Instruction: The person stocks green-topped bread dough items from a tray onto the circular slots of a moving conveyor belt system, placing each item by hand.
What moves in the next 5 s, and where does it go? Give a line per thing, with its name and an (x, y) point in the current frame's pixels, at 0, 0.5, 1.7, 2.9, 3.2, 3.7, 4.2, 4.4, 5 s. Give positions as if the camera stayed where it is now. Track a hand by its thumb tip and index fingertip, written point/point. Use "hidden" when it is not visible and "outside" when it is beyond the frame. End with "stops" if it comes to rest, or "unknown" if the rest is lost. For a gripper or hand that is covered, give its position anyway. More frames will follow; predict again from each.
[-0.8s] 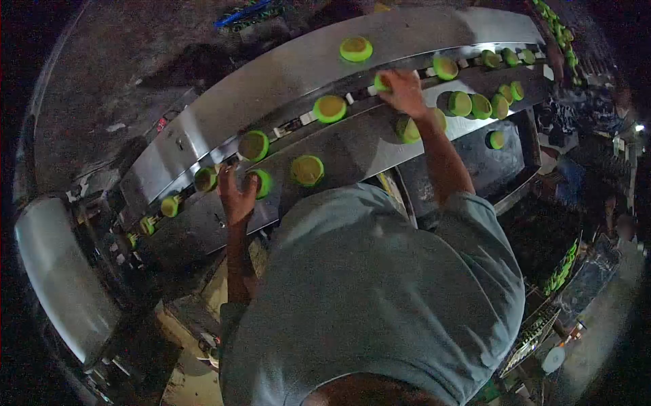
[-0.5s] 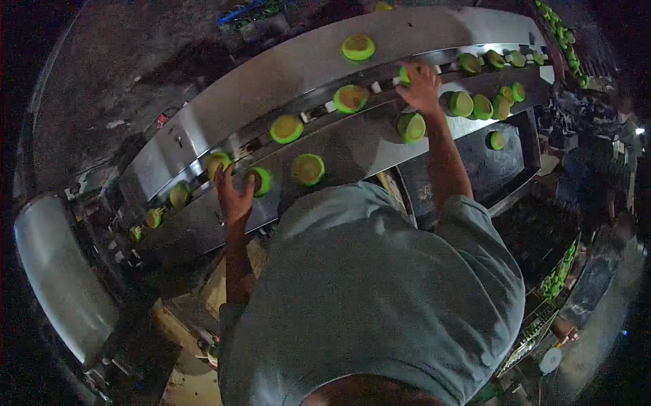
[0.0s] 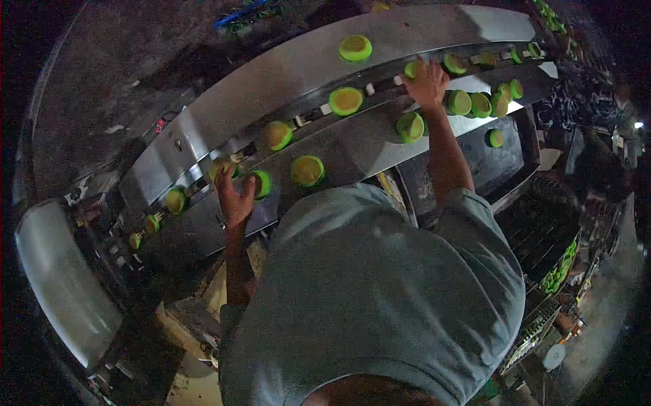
green-rimmed round dough piece: (410, 126) (410, 126) (410, 126) (410, 126) (410, 126) (410, 126) (410, 126) (410, 126) (374, 89)
green-rimmed round dough piece: hidden hidden hidden hidden (494, 57) (494, 57) (401, 76) (392, 80) (311, 113)
left hand: (252, 178)/(234, 164) (251, 181)/(232, 166) (254, 181)/(235, 165) (259, 180)/(242, 163) (261, 182)/(245, 164) (262, 180)/(244, 161) (272, 172)/(255, 150) (278, 167)/(263, 143) (309, 181)/(300, 155)
right hand: (402, 75)/(415, 58) (390, 83)/(402, 69) (397, 77)/(406, 58) (400, 77)/(410, 59) (379, 103)/(373, 80) (381, 85)/(392, 70) (397, 88)/(399, 65) (391, 94)/(390, 68) (369, 103)/(376, 79)

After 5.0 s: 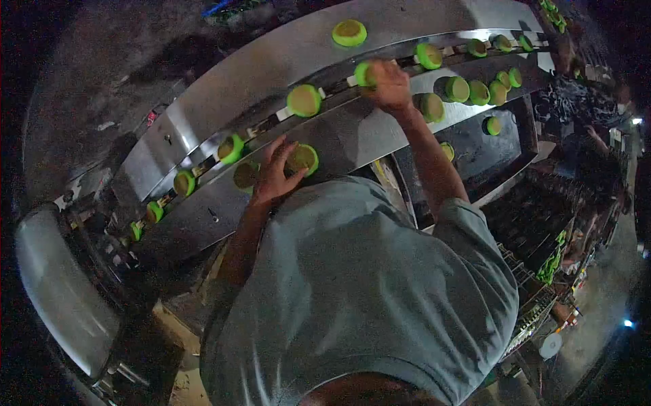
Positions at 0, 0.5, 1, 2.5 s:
green-rimmed round dough piece: (369, 75) (292, 111) (224, 153) hidden
left hand: (303, 170)/(294, 144) (296, 130)/(277, 106) (270, 146)/(244, 128) (261, 162)/(236, 145)
right hand: (364, 89)/(372, 64) (357, 87)/(357, 66) (358, 87)/(362, 63) (372, 75)/(380, 56)

